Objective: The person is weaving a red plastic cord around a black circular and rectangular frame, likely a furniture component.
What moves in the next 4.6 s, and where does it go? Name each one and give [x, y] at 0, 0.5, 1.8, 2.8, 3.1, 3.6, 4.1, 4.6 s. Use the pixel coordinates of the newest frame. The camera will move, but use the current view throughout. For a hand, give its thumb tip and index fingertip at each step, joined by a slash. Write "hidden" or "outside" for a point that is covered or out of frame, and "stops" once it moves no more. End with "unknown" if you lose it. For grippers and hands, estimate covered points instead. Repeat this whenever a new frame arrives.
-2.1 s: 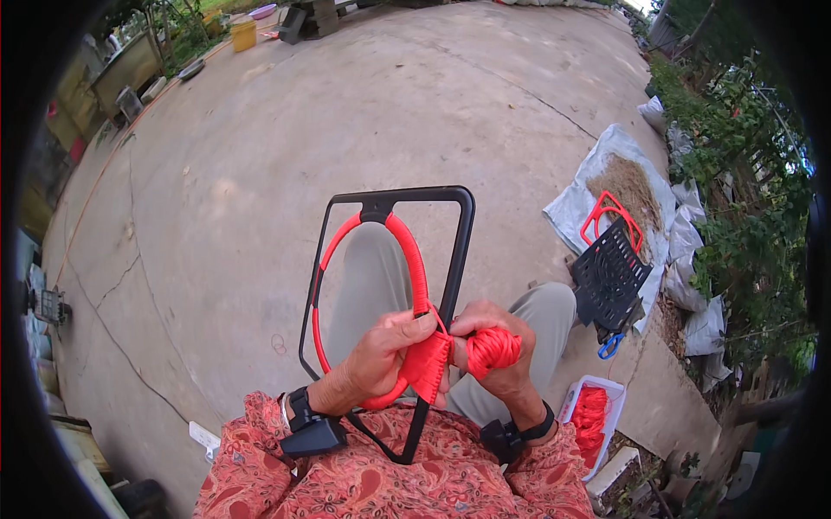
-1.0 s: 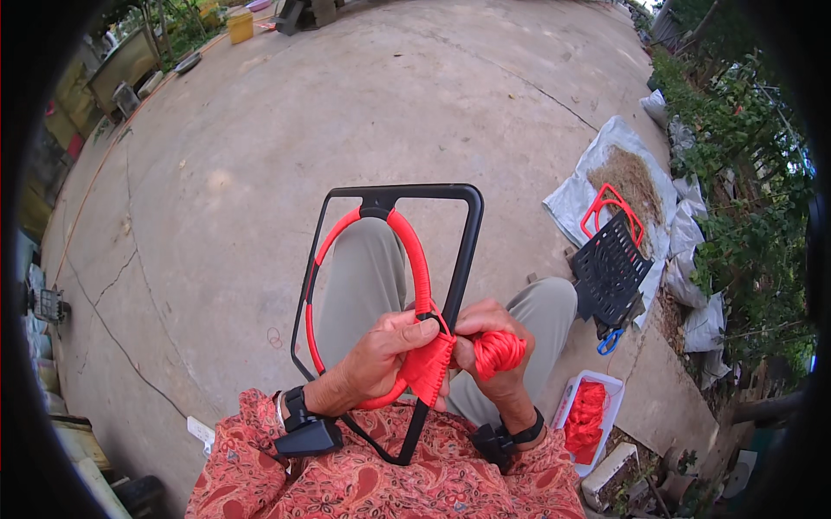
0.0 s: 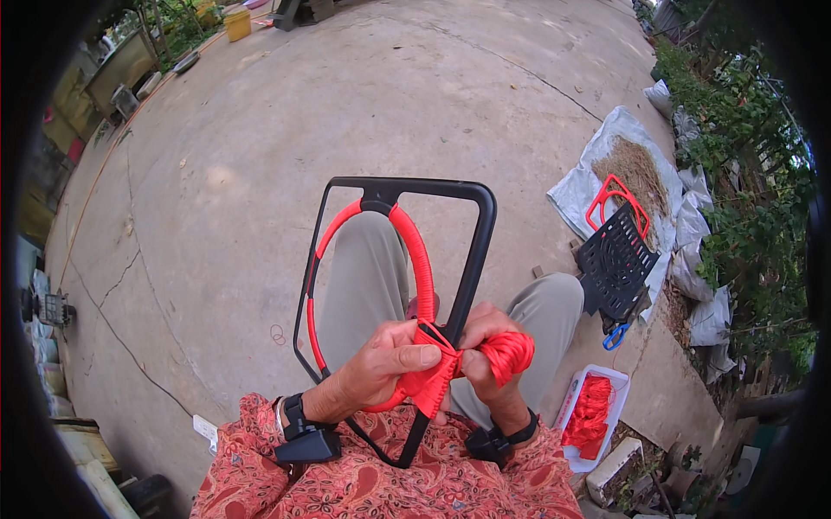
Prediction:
bundle of red plastic cord: [505, 356] [499, 361] [503, 349] [502, 335] [499, 332] [494, 320] stops
left hand: [430, 345]/[449, 354] [426, 337]/[447, 344] [428, 356]/[456, 352] [443, 347]/[463, 349] [451, 341]/[461, 330] [416, 311]/[431, 303] [406, 312]/[412, 305] [399, 306]/[405, 300]
right hand: [460, 351]/[466, 345] [447, 354]/[457, 342] [456, 368]/[462, 361] [458, 348]/[464, 342] [463, 337]/[464, 329] [455, 325]/[457, 318] [449, 323]/[450, 313] [448, 324]/[449, 314]

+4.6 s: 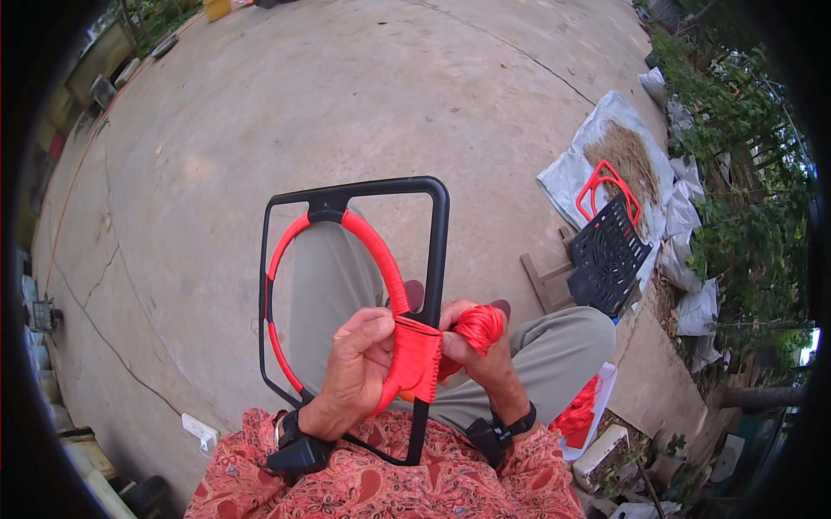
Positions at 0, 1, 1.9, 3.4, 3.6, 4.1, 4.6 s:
bundle of red plastic cord: [478, 330] [464, 322] [467, 328] [505, 363] [507, 363] stops
left hand: [380, 320]/[387, 311] [381, 309]/[384, 307] [392, 317]/[392, 314] [403, 334]/[402, 322] [403, 335]/[399, 321] [414, 336]/[437, 337] [430, 348]/[442, 340]
right hand: [434, 337]/[435, 326] [427, 325]/[436, 323] [442, 332]/[440, 331] [461, 362]/[479, 355] [465, 362]/[481, 356] [464, 363]/[481, 357] [464, 371]/[481, 359]

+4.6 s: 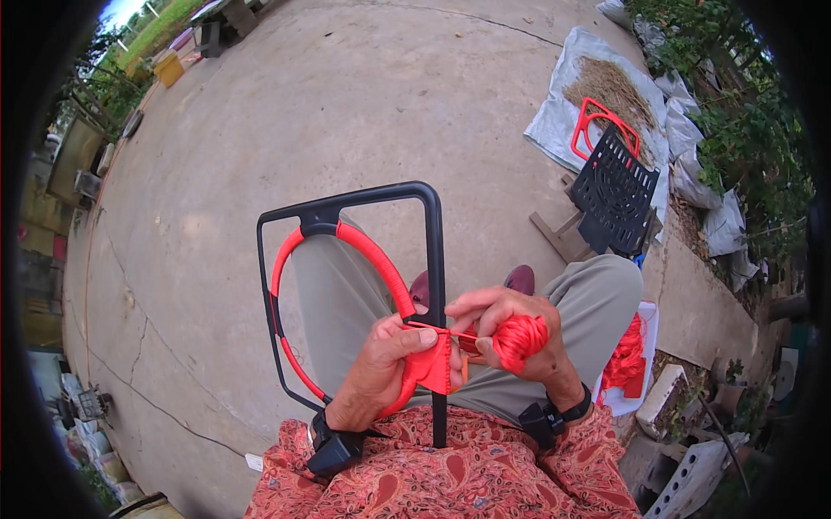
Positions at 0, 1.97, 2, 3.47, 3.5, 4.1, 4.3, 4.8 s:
bundle of red plastic cord: [517, 340] [522, 315] [521, 317] [513, 305] [510, 306] [521, 293] [481, 307] [515, 304]
left hand: [431, 335]/[445, 324] [467, 338]/[471, 326] [466, 337]/[470, 325] [422, 308]/[437, 301] [422, 308]/[437, 301] [436, 309]/[439, 300] [435, 307]/[440, 301] [437, 319]/[443, 300]
right hand: [471, 351]/[485, 334] [483, 320]/[494, 310] [483, 318]/[495, 311] [482, 302]/[484, 305] [476, 305]/[481, 307] [483, 292]/[489, 290] [464, 300]/[472, 289] [479, 306]/[477, 293]

